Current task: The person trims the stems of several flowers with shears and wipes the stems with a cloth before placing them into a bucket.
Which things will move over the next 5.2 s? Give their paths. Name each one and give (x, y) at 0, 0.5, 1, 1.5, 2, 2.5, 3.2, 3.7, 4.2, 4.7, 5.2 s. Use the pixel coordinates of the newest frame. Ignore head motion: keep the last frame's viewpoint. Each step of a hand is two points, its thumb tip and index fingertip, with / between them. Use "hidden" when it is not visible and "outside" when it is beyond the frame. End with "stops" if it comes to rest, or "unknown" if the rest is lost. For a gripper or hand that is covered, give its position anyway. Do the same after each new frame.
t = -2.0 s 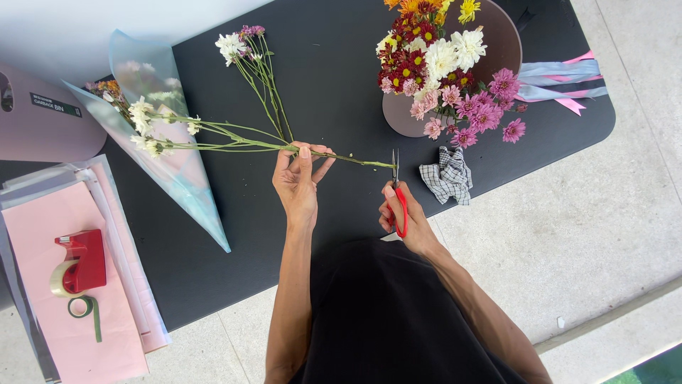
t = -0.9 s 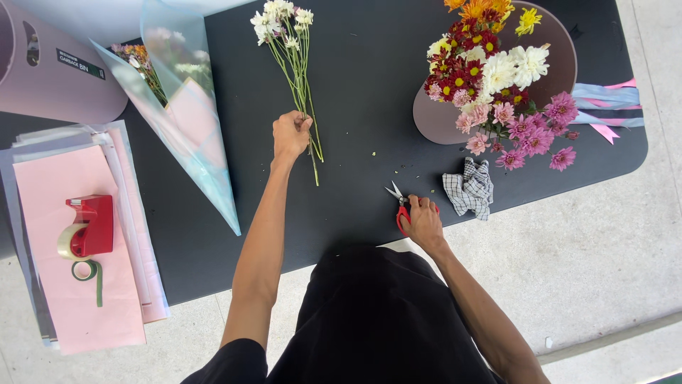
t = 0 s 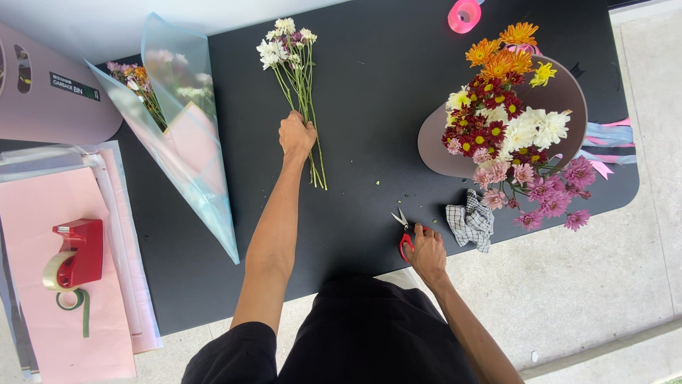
yellow flower stem: (536, 74) (536, 74) (536, 74) (511, 76) (495, 81) (535, 74) outside outside (497, 44) (522, 65) (504, 61)
left hand: (310, 124)/(303, 122) (317, 151)/(295, 143) (348, 236)/(335, 221) (352, 236)/(333, 222) (353, 236)/(334, 223) (353, 237)/(337, 224) (379, 211)/(373, 202) (595, 98)/(577, 20) (546, 83)/(535, 64) (567, 91)/(554, 63) (535, 65)/(528, 44)
right hand: (406, 244)/(418, 227) (408, 245)/(418, 225) (599, 156)/(601, 153) (513, 120)/(508, 100) (495, 134)/(486, 107) (508, 103)/(509, 118) (605, 69)/(631, 51) (595, 32)/outside (514, 65)/(522, 48) (548, 79)/(543, 58) (605, 122)/outside

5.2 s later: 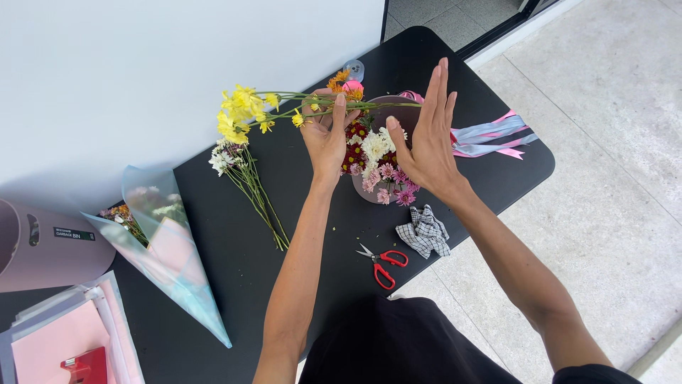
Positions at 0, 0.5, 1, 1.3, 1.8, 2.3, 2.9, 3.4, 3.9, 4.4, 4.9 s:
red-handled shears: (379, 260) (379, 260) (379, 260) (379, 260) (379, 260) (379, 260) (379, 260) (379, 260) (377, 260) (377, 259) (361, 262)
yellow flower stem: (318, 103) (323, 99) (321, 98) (320, 96) (316, 94) (314, 91) (310, 90) (246, 195) (246, 240) (255, 242) (245, 253)
left hand: (341, 99)/(334, 90) (353, 92)/(348, 85) (351, 91)/(346, 84) (349, 89)/(343, 83) (347, 87)/(342, 80) (347, 89)/(343, 84) (350, 126)/(326, 98) (308, 211)/(311, 204) (292, 240)/(295, 238) (297, 243)/(301, 242) (279, 244)/(284, 242)
right hand: (395, 112)/(428, 69) (374, 144)/(407, 97) (366, 149)/(412, 96) (367, 151)/(400, 103) (367, 140)/(408, 91) (366, 144)/(401, 96) (360, 136)/(350, 130) (321, 229)/(315, 216) (383, 281)/(389, 258) (390, 273)/(394, 257) (360, 276)/(360, 278)

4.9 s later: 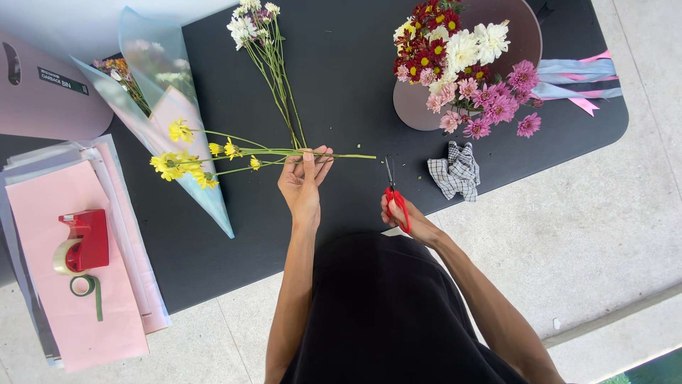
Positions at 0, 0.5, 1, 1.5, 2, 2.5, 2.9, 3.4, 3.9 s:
red-handled shears: (393, 193) (385, 188) (391, 186) (398, 189) (401, 191) (392, 193) (386, 206) stops
yellow flower stem: (269, 154) (275, 155) (282, 156) (297, 160) (298, 159) (286, 144) (281, 144) (286, 133) (294, 121)
black-and-white checkered cloth: (455, 172) (455, 172) (455, 172) (455, 172) (455, 172) (455, 172) (455, 167) (412, 177) (353, 193)
left hand: (309, 153)/(314, 150) (318, 154)/(321, 150) (328, 156)/(329, 152) (342, 161)/(342, 157) (343, 162)/(343, 158) (325, 155)/(328, 156) (324, 154)/(326, 153) (336, 160)/(337, 164) (334, 157)/(336, 159)
right hand: (384, 206)/(381, 206) (385, 188)/(371, 200) (387, 185)/(376, 200) (392, 190)/(385, 205) (392, 188)/(388, 208) (387, 208)/(404, 195) (427, 180)/(440, 169) (414, 183)/(420, 160) (347, 183)/(351, 167)

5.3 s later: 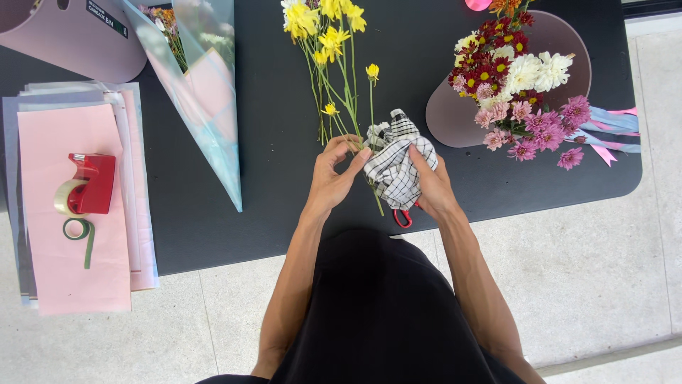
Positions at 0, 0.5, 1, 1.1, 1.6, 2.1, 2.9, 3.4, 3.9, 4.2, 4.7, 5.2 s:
yellow flower stem: (347, 107) (376, 107) (379, 106) (376, 104) (358, 101) (370, 104) (342, 103) (345, 98) (374, 124) (359, 117) (325, 115) (282, 79)
black-and-white checkered cloth: (400, 160) (378, 156) (367, 153) (365, 152) (359, 166) (364, 181) (362, 208) (383, 193) (377, 146) (390, 136) (360, 197) (365, 197)
left hand: (371, 154)/(368, 160) (362, 167)/(363, 171) (365, 194)/(370, 190) (362, 193)/(369, 188) (354, 193)/(363, 190) (357, 200)/(364, 197) (349, 138)/(355, 137) (351, 141)/(358, 141) (372, 169)/(384, 163) (359, 165)/(372, 160) (337, 149)/(344, 147) (289, 101)/(294, 101)
right hand: (410, 144)/(400, 148) (360, 162)/(364, 144) (359, 151)/(367, 129) (363, 151)/(370, 129) (357, 178)/(360, 150) (356, 190)/(364, 159) (352, 217)/(350, 196) (382, 205)/(380, 195) (368, 156)/(372, 147) (387, 137)/(386, 131) (344, 204)/(350, 193) (351, 198)/(368, 190)

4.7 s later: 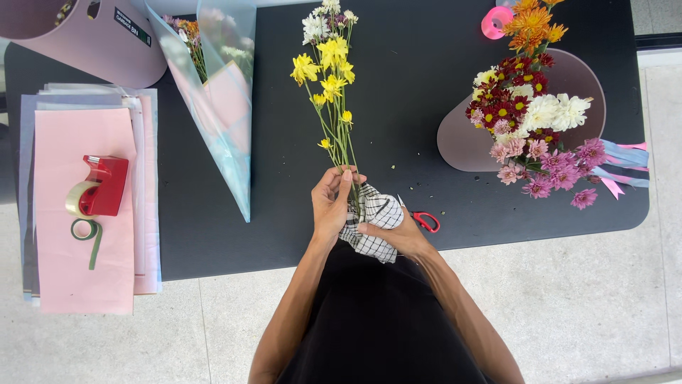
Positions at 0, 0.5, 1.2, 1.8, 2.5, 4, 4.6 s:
yellow flower stem: (341, 137) (298, 93) (315, 95) (323, 94) (317, 97) (325, 91) (325, 91)
black-and-white checkered cloth: (373, 222) (377, 224) (381, 231) (383, 234) (386, 230) (374, 216) (374, 214)
orange flower stem: (533, 31) (533, 31) (533, 31) (533, 31) (533, 31) (533, 31) (524, 45)
left hand: (351, 171)/(358, 169) (304, 117)/(309, 118) (320, 106)/(315, 101) (329, 109)/(320, 97) (325, 117)/(312, 102) (370, 203)/(351, 194) (366, 207)/(337, 191)
right hand: (355, 225)/(360, 214) (360, 218)/(377, 210) (363, 221)/(380, 220) (376, 224)/(382, 223) (379, 223)/(395, 215) (638, 124)/(634, 124) (508, 94)/(511, 88)

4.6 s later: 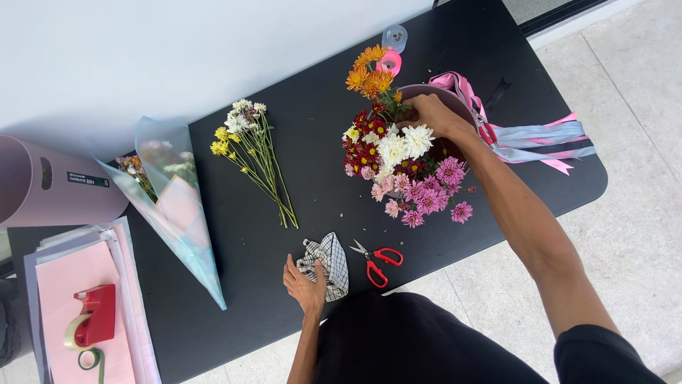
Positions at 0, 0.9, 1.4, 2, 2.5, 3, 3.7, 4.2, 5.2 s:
red-handled shears: (372, 257) (372, 257) (372, 257) (367, 262) (369, 253) (359, 273) stops
black-and-white checkered cloth: (324, 267) (319, 281) (319, 281) (319, 281) (319, 281) (319, 281) (319, 281) (319, 281) (336, 248)
orange flower stem: (379, 90) (412, 47) (272, 78) (243, 136) (255, 173) (274, 151) (298, 126) (296, 126) (226, 202)
left hand: (318, 262)/(289, 255) (317, 135)/(320, 122) (318, 89)/(324, 75) (258, 135)/(264, 121) (258, 172)/(264, 165) (292, 146)/(296, 134) (325, 125)/(333, 114) (322, 128)/(328, 119) (223, 198)/(229, 188)
right hand: (394, 127)/(397, 121) (409, 20)/(401, 21) (308, 75)/(302, 66) (353, 262)/(349, 256) (361, 262)/(369, 248) (338, 236)/(347, 207) (349, 154)/(392, 109) (341, 157)/(377, 113) (334, 258)/(332, 236)

